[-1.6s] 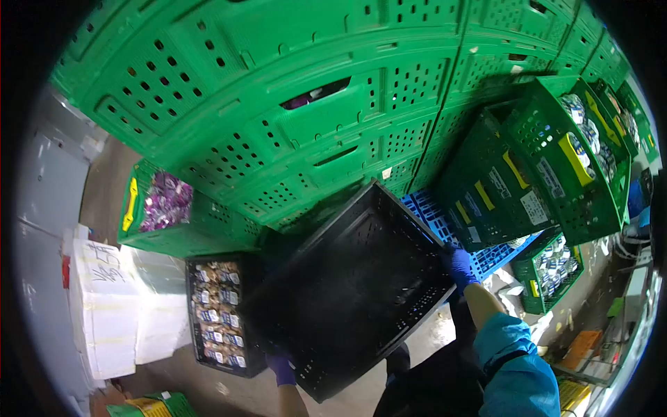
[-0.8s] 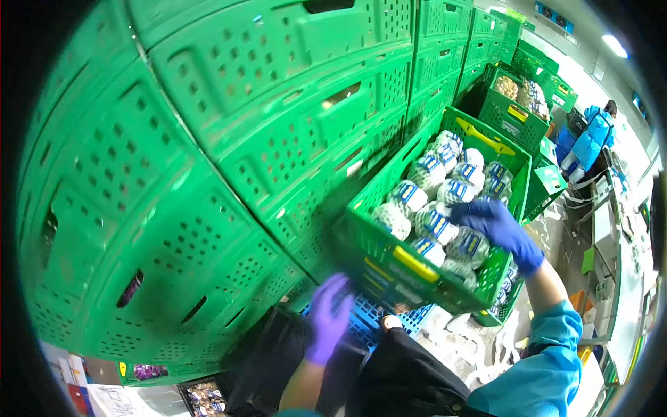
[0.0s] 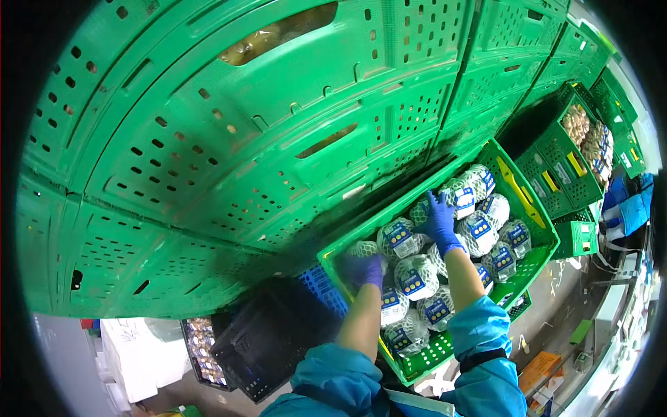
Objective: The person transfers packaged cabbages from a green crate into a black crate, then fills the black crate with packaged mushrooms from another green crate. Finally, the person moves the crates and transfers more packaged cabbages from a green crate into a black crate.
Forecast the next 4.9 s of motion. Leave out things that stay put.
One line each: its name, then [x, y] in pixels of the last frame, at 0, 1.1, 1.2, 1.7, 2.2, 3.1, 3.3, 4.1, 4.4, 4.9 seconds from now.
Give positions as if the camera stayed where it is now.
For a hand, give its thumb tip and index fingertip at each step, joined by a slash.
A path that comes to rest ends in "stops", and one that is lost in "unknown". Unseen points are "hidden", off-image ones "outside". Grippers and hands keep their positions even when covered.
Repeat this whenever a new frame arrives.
net-wrapped cabbage: [361, 261] [252, 350] [256, 342] [267, 315] stops
net-wrapped cabbage: [427, 214] [263, 334] [269, 325] [278, 304] stops
net-wrapped cabbage: [399, 238] [399, 238] [399, 238] [399, 238] [399, 238] [317, 278] [247, 328] [291, 333] [290, 332] [285, 332]
net-wrapped cabbage: [417, 276] [417, 276] [417, 276] [417, 276] [417, 276] [418, 262] [318, 299] [286, 320] stops
left hand: [378, 255]/[347, 256] [261, 345]/[241, 351] [263, 338]/[245, 344] [266, 316]/[257, 315] [392, 283]/[379, 257] [305, 315]/[282, 280] [241, 344]/[236, 327] [280, 334]/[282, 335] [288, 335]/[277, 336] [273, 324]/[273, 326]
right hand: [418, 230]/[431, 189] [256, 343]/[254, 315] [263, 335]/[260, 311] [251, 320]/[250, 305] [411, 274]/[421, 236] [415, 289]/[427, 243] [308, 333]/[313, 277] [287, 323]/[279, 313] [279, 321]/[281, 310] [248, 320]/[243, 304]

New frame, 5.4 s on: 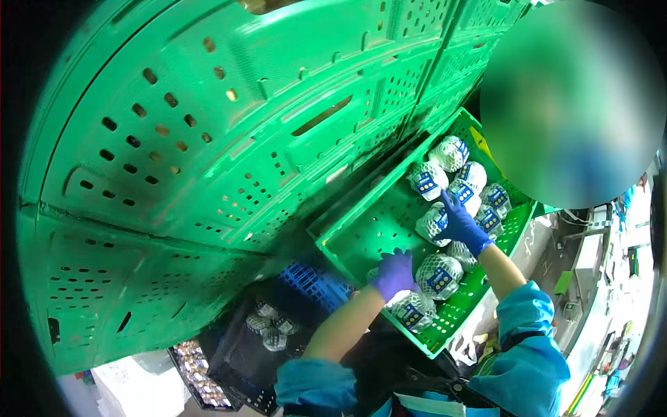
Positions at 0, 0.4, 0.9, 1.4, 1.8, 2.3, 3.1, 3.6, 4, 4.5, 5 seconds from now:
net-wrapped cabbage: [390, 286] [393, 270] [244, 348] [289, 354] hidden hidden hidden hidden hidden hidden [295, 348]
net-wrapped cabbage: [436, 224] [437, 222] [298, 350] [297, 337] [303, 334] stops
net-wrapped cabbage: [414, 310] [414, 310] [414, 310] [414, 310] [414, 310] [414, 310] [417, 313] [410, 312] [421, 291] [338, 353] [246, 404]
net-wrapped cabbage: [439, 276] [439, 276] [439, 276] [439, 276] [439, 276] [439, 276] [439, 276] [439, 276] [452, 261] [385, 306] [241, 384]
net-wrapped cabbage: [463, 253] [463, 253] [463, 253] [463, 253] [463, 253] [463, 253] [462, 245] [457, 246] [474, 234] [423, 237] [239, 361]
left hand: [414, 291]/[409, 252] [403, 276]/[405, 255] [252, 354]/[230, 327] [293, 352]/[289, 346] [294, 349]/[286, 340] [389, 336]/[389, 316] [427, 299]/[410, 284] [411, 297]/[408, 290] [424, 267]/[425, 261] [316, 329]/[331, 321] [232, 401]/[234, 397]
right hand: [434, 238]/[439, 190] [434, 233]/[446, 196] [314, 370]/[317, 317] [295, 350]/[299, 324] [298, 347]/[297, 327] [453, 296]/[460, 264] [464, 258]/[459, 219] [460, 259]/[452, 228] [474, 248]/[468, 212] [412, 275]/[384, 213] [236, 367]/[233, 360]

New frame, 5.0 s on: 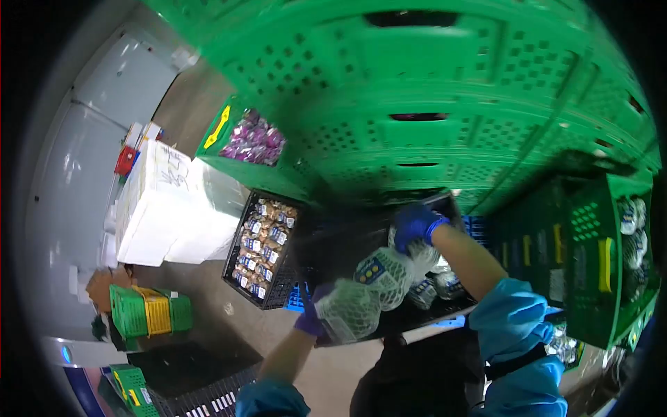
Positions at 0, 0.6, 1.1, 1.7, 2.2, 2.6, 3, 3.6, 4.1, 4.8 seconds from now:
net-wrapped cabbage: [349, 310] [346, 286] [332, 265] stops
net-wrapped cabbage: [384, 277] [362, 266] [357, 264] [358, 258] stops
net-wrapped cabbage: [414, 246] [378, 246] stops
net-wrapped cabbage: [627, 218] [627, 218] [627, 218] [627, 218] [627, 218] [627, 218] [627, 218] [626, 218] [641, 211] [427, 260]
net-wrapped cabbage: [638, 214] [638, 214] [638, 214] [638, 214] [638, 214] [638, 214] [638, 214] [639, 210] [649, 211] [443, 206]
left hand: [337, 292]/[348, 288] [332, 270]/[336, 270] [337, 258]/[332, 253] [341, 267]/[318, 259] [352, 276]/[333, 273] [452, 279]/[439, 254] [645, 232]/[644, 217] [628, 223]/[619, 217] [641, 217]/[639, 217] [422, 275]/[408, 251]
right hand: [410, 248]/[409, 239] [373, 252]/[371, 235] [352, 275]/[345, 261] [358, 270]/[347, 255] [351, 265]/[347, 248] [566, 307]/[583, 284] [645, 246]/[654, 233] [638, 210]/[648, 206] [646, 218]/[655, 207] [446, 233]/[463, 181]

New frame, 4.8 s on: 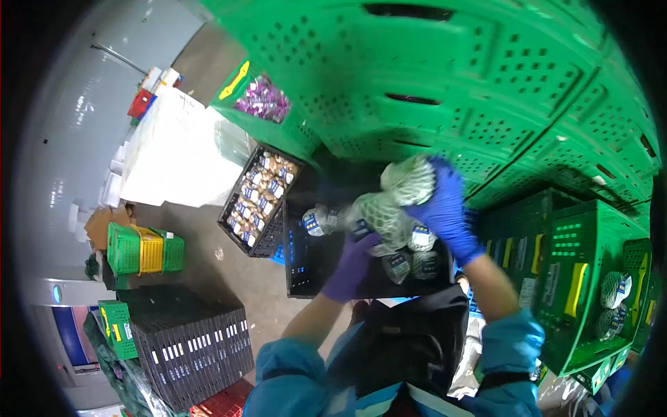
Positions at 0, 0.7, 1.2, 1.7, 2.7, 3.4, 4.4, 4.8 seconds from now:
net-wrapped cabbage: [378, 222] [332, 248] [343, 240] [347, 244] stops
net-wrapped cabbage: [411, 181] [360, 243] [367, 242] hidden hidden [369, 244] stops
net-wrapped cabbage: [613, 289] hidden hidden hidden [616, 289] hidden [347, 272] hidden
net-wrapped cabbage: [623, 284] hidden hidden hidden [622, 285] hidden [372, 269] [372, 269]
left hand: [381, 239]/[375, 216] [336, 247]/[335, 240] [346, 237]/[340, 229] [340, 231]/[338, 227] [609, 295]/[598, 276] unknown
right hand: [408, 205]/[432, 162] [347, 242]/[368, 230] [359, 252]/[363, 231] [423, 301]/[448, 276] [621, 281]/[632, 285] unknown

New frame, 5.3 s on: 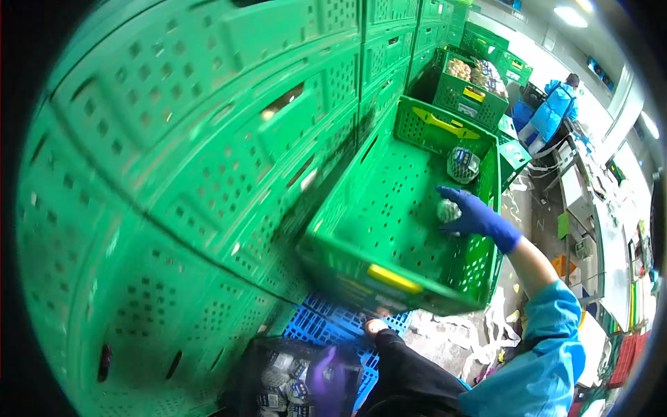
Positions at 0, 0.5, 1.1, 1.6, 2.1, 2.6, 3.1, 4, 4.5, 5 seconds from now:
green crate with yellow handles: [412, 208] [412, 208] [412, 208] [412, 208] [412, 208] [412, 208] [412, 208] [412, 208] [406, 204] [399, 199]
net-wrapped cabbage: [450, 212] [428, 234] [400, 244] [396, 203] outside outside outside outside hidden hidden
net-wrapped cabbage: [463, 165] [463, 165] [460, 165] [454, 169] [446, 147] outside outside hidden hidden hidden
left hand: [340, 367]/[331, 355] [435, 207]/[407, 209] [404, 209]/[386, 216] [357, 159]/[372, 140] outside outside outside outside [378, 405]/[364, 396] [462, 275]/[424, 260]
right hand: [443, 238]/[439, 196] [443, 197]/[443, 193] [455, 170]/[463, 146] [450, 168]/[447, 161] [484, 187]/[476, 163] outside outside outside/[413, 406] [498, 265]/[510, 243] [488, 249]/[487, 227]

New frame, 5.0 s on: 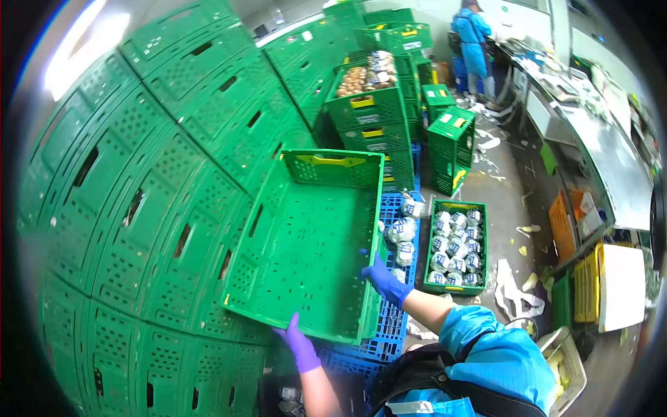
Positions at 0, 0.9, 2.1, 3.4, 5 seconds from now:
green crate with yellow handles: [310, 248] [448, 239] [445, 118] hidden hidden
left hand: [299, 316]/[274, 310] [458, 230]/[445, 215] [454, 118]/[446, 120] [504, 380]/[500, 387] unknown
right hand: [362, 274]/[362, 252] [491, 266]/[486, 260] [477, 110]/[476, 106] [475, 337]/[451, 342] unknown

